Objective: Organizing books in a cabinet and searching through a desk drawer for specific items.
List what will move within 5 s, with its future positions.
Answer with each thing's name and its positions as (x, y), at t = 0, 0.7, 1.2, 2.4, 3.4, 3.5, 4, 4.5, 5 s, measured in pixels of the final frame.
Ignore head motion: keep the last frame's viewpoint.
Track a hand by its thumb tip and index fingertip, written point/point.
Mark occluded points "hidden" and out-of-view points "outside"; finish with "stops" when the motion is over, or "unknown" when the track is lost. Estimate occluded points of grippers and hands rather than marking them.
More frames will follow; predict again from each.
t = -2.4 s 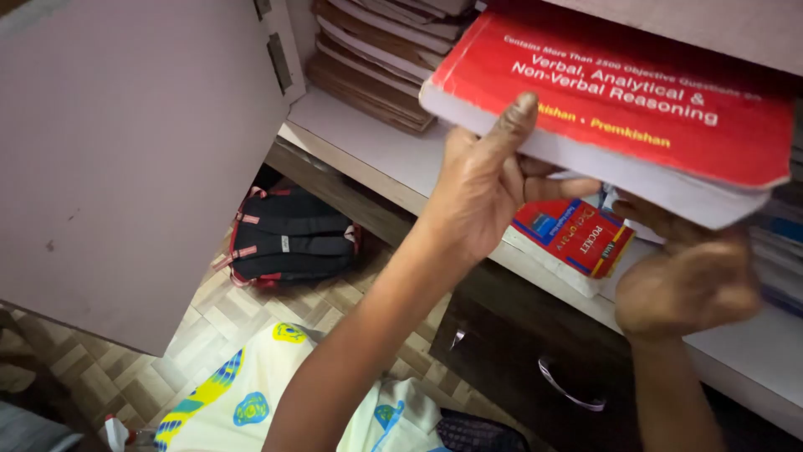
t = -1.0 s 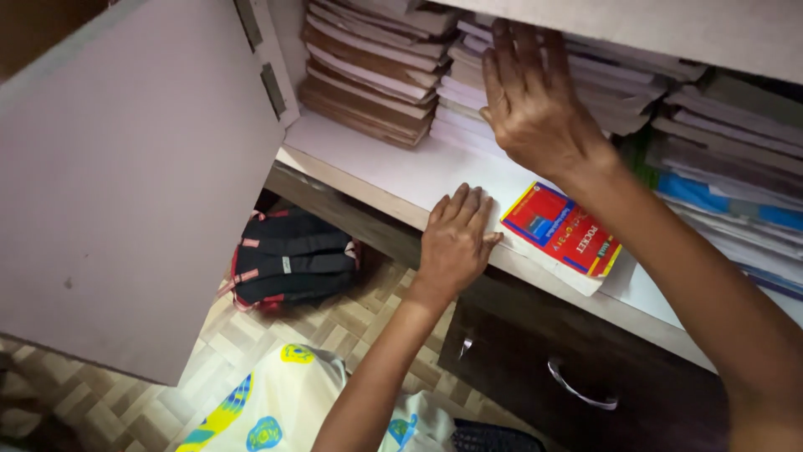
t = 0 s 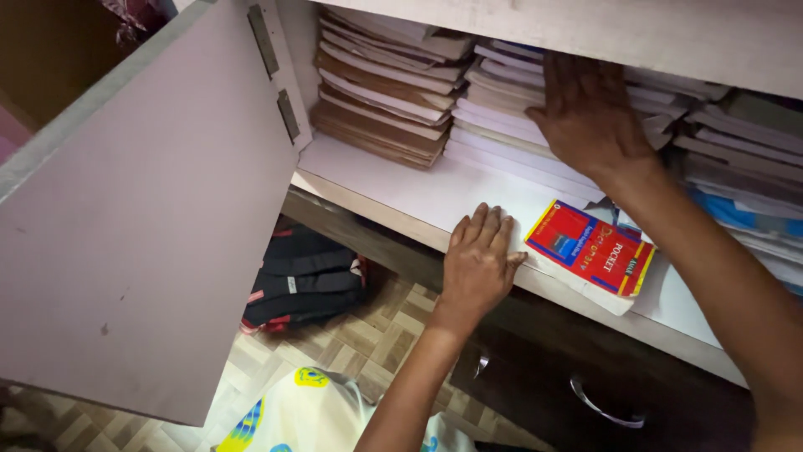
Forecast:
small red pocket dictionary: (590, 251) (590, 251) (595, 260) (434, 122) hidden hidden hidden hidden hidden
left hand: (525, 253)/(507, 216) (524, 245)/(510, 212) (524, 248)/(508, 214) (526, 244)/(508, 213) (534, 252)/(513, 218) (533, 253)/(514, 218) (528, 252)/(512, 216) (534, 252)/(519, 216) (323, 446)/(311, 421)
right hand: (529, 114)/(552, 53) (544, 255)/(567, 192) (593, 293)/(609, 260) (483, 127)/(490, 109) outside outside (446, 148)/(462, 112) (530, 287)/(538, 268) (372, 382)/(365, 372)

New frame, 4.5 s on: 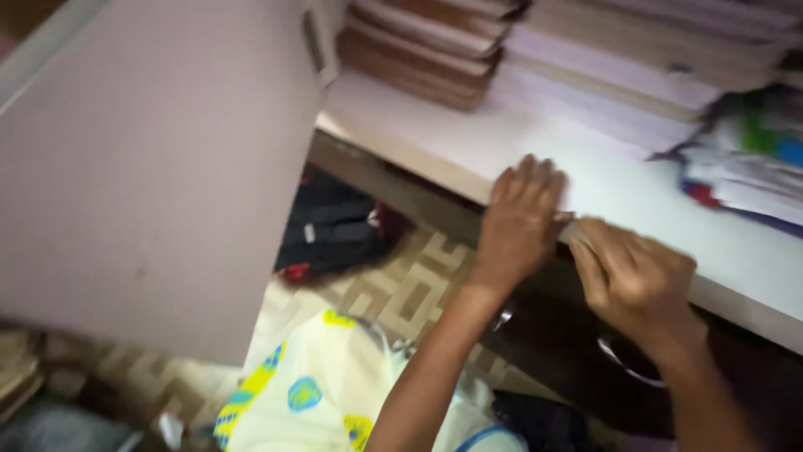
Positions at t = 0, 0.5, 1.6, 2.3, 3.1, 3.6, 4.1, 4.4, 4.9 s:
dark cabinet door with ring handle: (157, 182) (157, 182) (346, 236) (481, 91) (472, 134) stops
dark cabinet door with ring handle: hidden hidden hidden hidden outside outside outside (791, 379) (796, 215)
left hand: (571, 211)/(558, 171) (348, 390)/(337, 366) (482, 289)/(442, 259) (570, 253)/(558, 187) (630, 325)/(671, 280) (628, 325)/(667, 280) (621, 354)/(624, 285) outside/(636, 375) (634, 310)/(639, 231)
right hand: (568, 246)/(579, 226) (396, 332)/(390, 323) (548, 322)/(561, 326) (646, 332)/(654, 312) (721, 403)/(726, 391) outside outside (802, 429)/(802, 412) (686, 332)/(717, 317)

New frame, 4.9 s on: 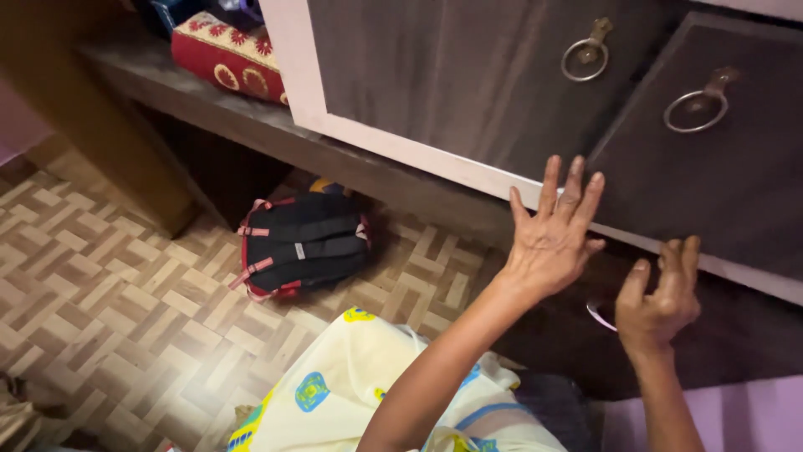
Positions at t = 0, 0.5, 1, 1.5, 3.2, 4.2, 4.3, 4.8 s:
dark cabinet door with ring handle: (709, 151) (691, 141) (651, 159) (716, 168) stops
dark wooden drawer with metal handle: (602, 308) (602, 308) (602, 308) hidden hidden (629, 292) (626, 295) (629, 332)
left hand: (603, 247)/(599, 177) (589, 237)/(581, 175) (580, 232)/(582, 169) (476, 299)/(460, 246) unknown
right hand: (645, 263)/(666, 246) (632, 260)/(644, 249) (624, 260)/(630, 253) (589, 277)/(588, 267) (366, 302)/(362, 296) (591, 326)/(596, 309) (591, 328)/(594, 310) (578, 393)/(583, 380)

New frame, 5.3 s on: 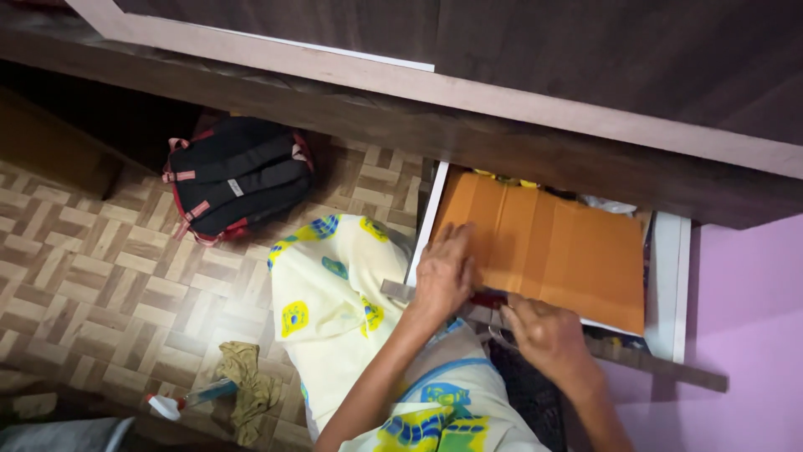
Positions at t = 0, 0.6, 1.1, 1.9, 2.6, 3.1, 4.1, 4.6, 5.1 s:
dark wooden drawer with metal handle: (552, 295) (568, 324) stops
orange folder with white papers: (546, 251) (553, 257) (563, 260) (590, 284) (581, 314) (590, 335) (609, 245) (626, 225) (670, 298)
bunch of medals with colorful ribbons: (508, 180) (508, 180) (508, 180) (508, 180) (508, 180) (508, 180) (508, 180) (508, 180) (547, 212)
left hand: (473, 262)/(475, 229) (463, 259)/(451, 214) (460, 245)/(442, 211) (442, 233)/(443, 210) (464, 242)/(468, 225) (465, 245)/(467, 228) (473, 255)/(473, 226) (506, 249)/(497, 200) (542, 245)/(549, 193)
right hand: (505, 314)/(512, 302) (536, 292)/(526, 264) (559, 268)/(576, 264) (570, 273)/(562, 255) (554, 297)/(547, 279) (560, 313)/(550, 297) (633, 227)/(640, 226) (683, 208)/(691, 208) (718, 166)/(710, 175)

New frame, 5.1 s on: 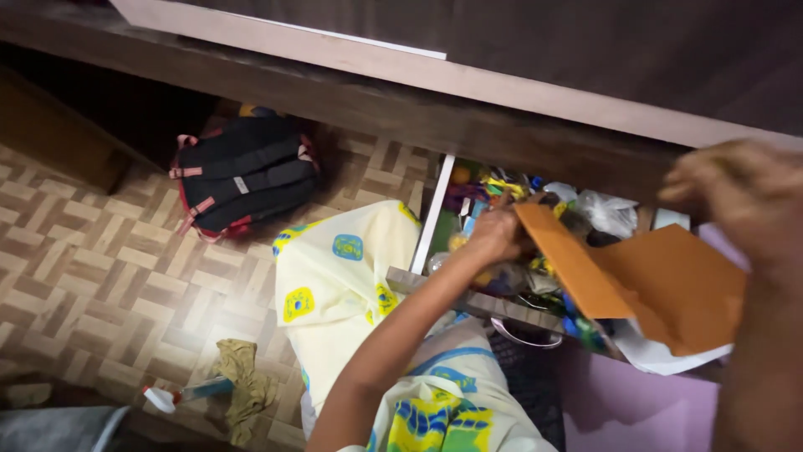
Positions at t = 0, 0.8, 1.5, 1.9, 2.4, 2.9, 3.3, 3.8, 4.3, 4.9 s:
orange folder with white papers: (634, 282) (649, 288) (605, 207) (635, 177) (606, 127) (546, 54) (423, 51) (380, 89) (384, 103) (433, 99)
bunch of medals with colorful ribbons: (527, 207) (531, 210) (546, 233) (567, 267) (552, 255) (522, 259) (468, 245) (430, 251) (435, 233) (486, 255)
left hand: (533, 248)/(539, 197) (528, 257)/(541, 212) (550, 236)/(550, 201) (577, 253)/(580, 209) (550, 225)/(548, 204) (514, 210)/(511, 203) (455, 187)/(453, 176) (401, 209)/(398, 198) (400, 208)/(391, 192) (441, 217)/(441, 203)
right hand: (699, 168)/(692, 178) (593, 335)/(611, 288) (663, 200)/(678, 216) (700, 138)/(709, 135) (677, 88)/(722, 36) (728, 273)/(744, 266) (672, 267)/(685, 270) (517, 245)/(519, 224) (591, 215)/(589, 216) (657, 155)/(645, 191)

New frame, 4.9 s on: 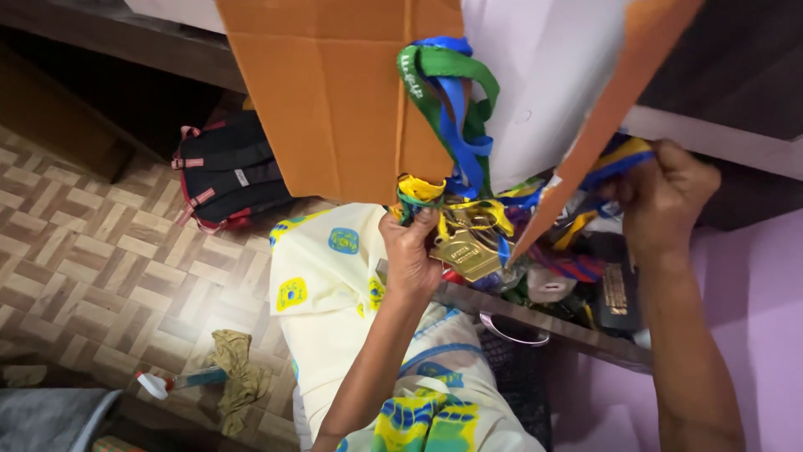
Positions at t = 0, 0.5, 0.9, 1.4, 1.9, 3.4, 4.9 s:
orange folder with white papers: (427, 94) (447, 94) (526, 114) (553, 127) (513, 127) (296, 111) outside
bunch of medals with colorful ribbons: (467, 232) (474, 232) (479, 238) (502, 227) (469, 228) (360, 225) outside
yellow lanyard with white card: hidden hidden hidden hidden hidden (526, 230) outside
left hand: (432, 206)/(434, 193) (433, 209)/(430, 185) (470, 223)/(462, 199) (501, 250)/(484, 233) (459, 226)/(447, 218) (329, 217)/(324, 202) outside
right hand: (636, 151)/(624, 185) (560, 137)/(546, 149) (488, 200)/(492, 203) (458, 256)/(459, 242) (502, 264)/(499, 253) (538, 213)/(532, 197) outside

